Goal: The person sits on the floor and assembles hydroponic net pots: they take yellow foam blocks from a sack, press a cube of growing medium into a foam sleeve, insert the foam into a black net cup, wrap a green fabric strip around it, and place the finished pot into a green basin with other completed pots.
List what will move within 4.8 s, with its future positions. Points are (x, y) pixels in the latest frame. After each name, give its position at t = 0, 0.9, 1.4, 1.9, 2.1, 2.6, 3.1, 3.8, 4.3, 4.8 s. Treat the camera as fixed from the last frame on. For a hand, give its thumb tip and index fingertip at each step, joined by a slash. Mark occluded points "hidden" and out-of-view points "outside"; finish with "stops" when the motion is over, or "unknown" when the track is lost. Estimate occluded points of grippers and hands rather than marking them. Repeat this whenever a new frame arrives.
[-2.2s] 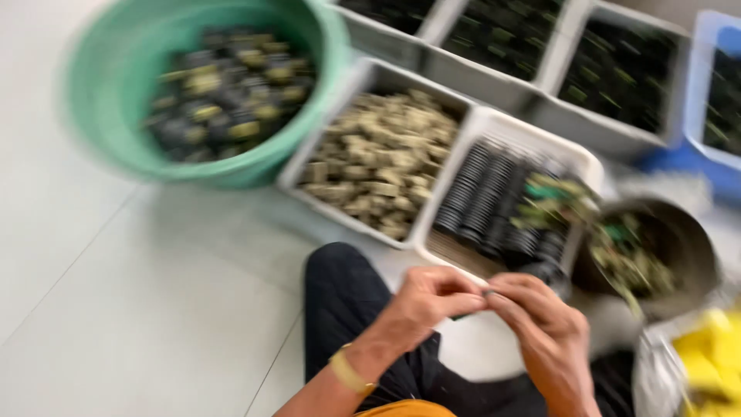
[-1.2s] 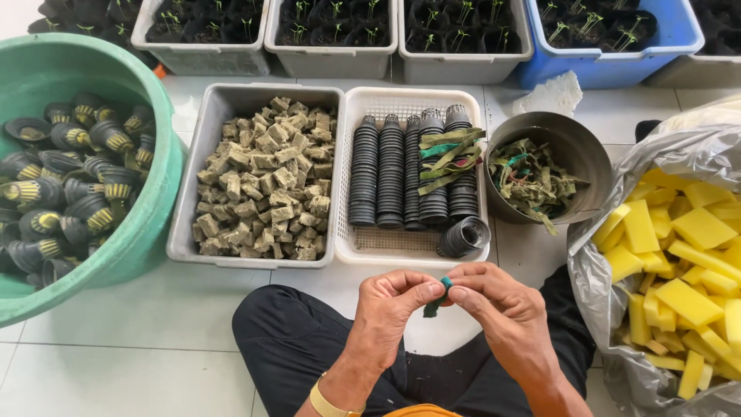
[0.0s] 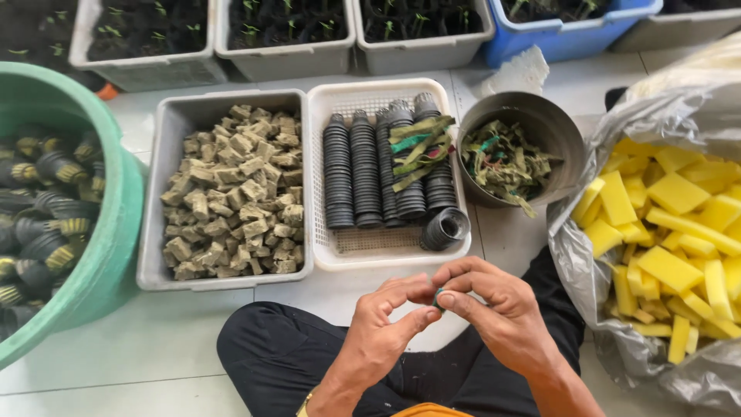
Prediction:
green fabric strip: (439, 299) (445, 302) (448, 300) (563, 293) (570, 286) (684, 294) (649, 311) (617, 301) (653, 328) (669, 342)
left hand: (436, 317)/(435, 294) (443, 325)/(445, 316) (428, 326)/(434, 323) (416, 314)/(411, 302) (482, 281)/(486, 261) (603, 193)/(635, 182) (688, 227)/(715, 209) (733, 248)/outside outside (734, 266)/(733, 256)
right hand: (447, 301)/(446, 299) (455, 300)/(447, 291) (468, 285)/(457, 275) (571, 283)/(559, 282) (589, 281)/(577, 274) (703, 286)/(695, 276) (668, 306)/(660, 297) (625, 307)/(616, 296) (666, 325)/(662, 314) (683, 341)/(677, 328)

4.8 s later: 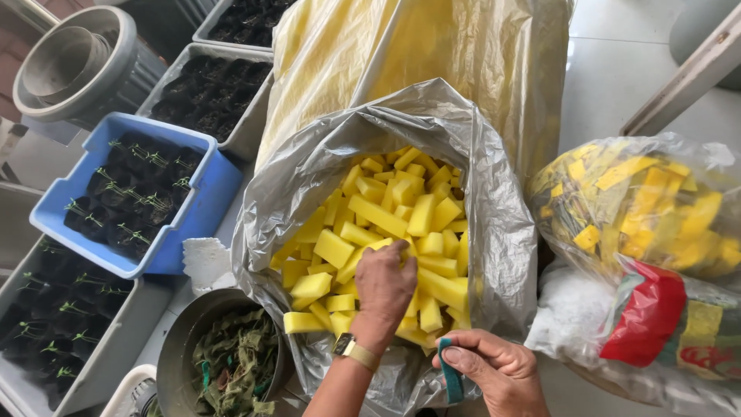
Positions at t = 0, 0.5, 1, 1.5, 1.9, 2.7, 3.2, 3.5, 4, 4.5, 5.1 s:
green fabric strip: (450, 371) (490, 326) outside outside outside outside outside outside outside outside outside
yellow foam block: hidden (362, 300) (331, 416) outside outside outside outside outside outside outside outside
left hand: (411, 260)/(405, 251) (345, 325)/(339, 304) outside/(321, 403) outside outside outside outside outside outside outside outside
right hand: (455, 357)/(445, 344) (503, 328)/(499, 311) outside/(366, 397) outside outside outside outside outside outside outside outside

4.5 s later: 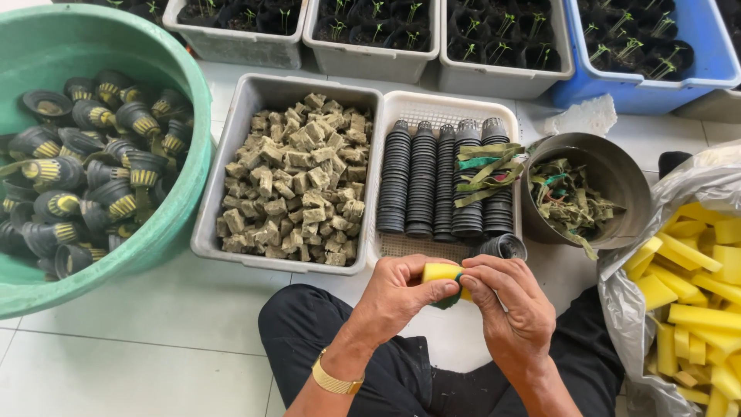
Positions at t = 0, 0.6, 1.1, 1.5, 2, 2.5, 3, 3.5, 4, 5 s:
green fabric strip: (449, 295) (411, 255) (338, 191) (262, 187) (276, 190) (278, 184) (369, 211) (404, 237) (447, 268) (448, 268)
yellow foam block: (449, 276) (409, 238) (327, 167) (257, 174) (275, 178) (278, 175) (370, 197) (442, 248) (446, 252) (449, 255)
tan growing medium cube: hidden hidden hidden hidden hidden (325, 217) (406, 232) (455, 266) (473, 275) (469, 288)
left hand: (453, 286)/(458, 269) (397, 244)/(399, 233) (317, 170)/(318, 164) (249, 183)/(242, 172) (268, 179)/(269, 173) (272, 177)/(274, 171) (367, 211)/(365, 196) (440, 263)/(437, 237) (443, 262)/(440, 242) (446, 266)/(445, 248)
right hand: (464, 280)/(468, 269) (412, 280)/(409, 270) (348, 216)/(346, 225) (351, 220)/(351, 211) (327, 220)/(320, 204) (336, 227)/(327, 205) (416, 240)/(414, 219) (468, 273)/(464, 256) (492, 281)/(480, 273) (477, 302)/(481, 276)

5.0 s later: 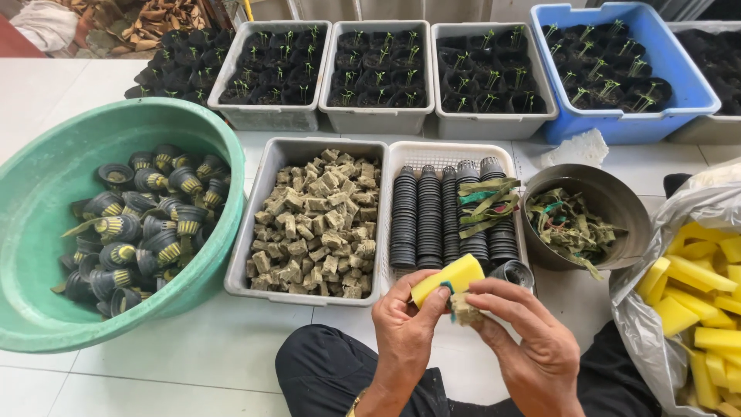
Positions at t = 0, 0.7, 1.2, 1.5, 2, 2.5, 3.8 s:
green fabric strip: (447, 293) (391, 326) (361, 343) (345, 352) hidden hidden hidden
yellow foam block: (447, 281) (448, 298) (350, 330) (342, 338) (358, 344) (351, 340) (348, 332)
tan growing medium cube: (464, 308) (457, 302) (347, 330) (338, 339) (351, 348) (343, 345) (348, 335)
left hand: (444, 291)/(443, 275) (458, 317)/(446, 288) (347, 337)/(348, 325) (332, 343)/(338, 330) (342, 355)/(356, 337) (335, 349)/(351, 336) (339, 342)/(352, 327)
right hand: (473, 322)/(472, 296) (466, 311)/(466, 295) (403, 312)/(403, 294) (359, 273)/(355, 262) (332, 274)/(312, 268) (363, 261)/(354, 251) (333, 268)/(333, 263)

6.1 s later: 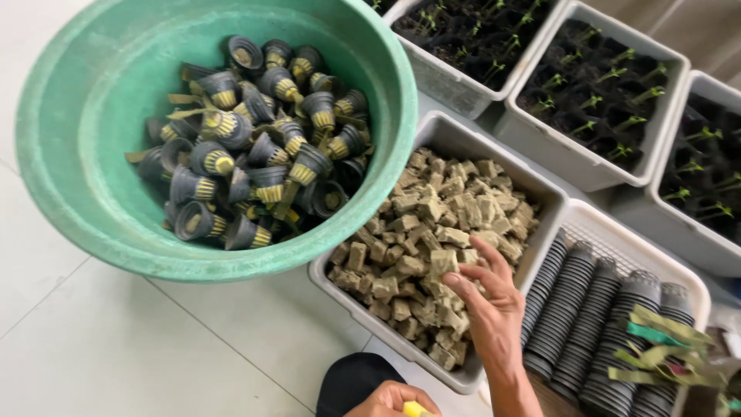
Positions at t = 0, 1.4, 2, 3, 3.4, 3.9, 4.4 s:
yellow foam block: (417, 410) outside outside outside outside outside outside
tan growing medium cube: hidden (460, 335) (486, 401) outside outside outside outside
left hand: outside/(434, 416) outside/(439, 415) outside outside outside outside outside
right hand: (448, 280)/(451, 274) (477, 334)/(481, 305) (515, 409)/(521, 383) outside outside outside outside

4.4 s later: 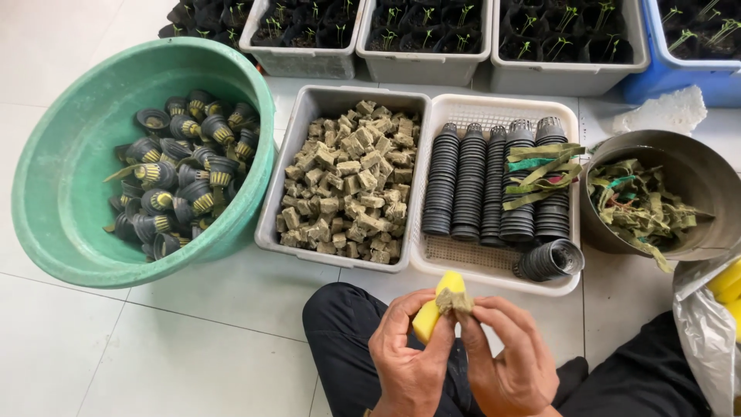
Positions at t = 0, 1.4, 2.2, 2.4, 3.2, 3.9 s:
tan growing medium cube: (446, 301) (429, 312) (436, 317) (432, 315) (424, 306) (435, 302)
tan growing medium cube: (461, 302) (435, 315) (440, 320) (437, 316) (437, 309) (438, 304)
left hand: (450, 313)/(435, 296) (432, 325)/(428, 304) (435, 328)/(431, 304) (436, 327)/(427, 305) (418, 311)/(423, 307) (445, 327)/(442, 302)
right hand: (465, 313)/(484, 305) (445, 335)/(449, 317) (448, 328)/(452, 307) (444, 325)/(453, 305) (430, 340)/(443, 303) (458, 325)/(447, 309)

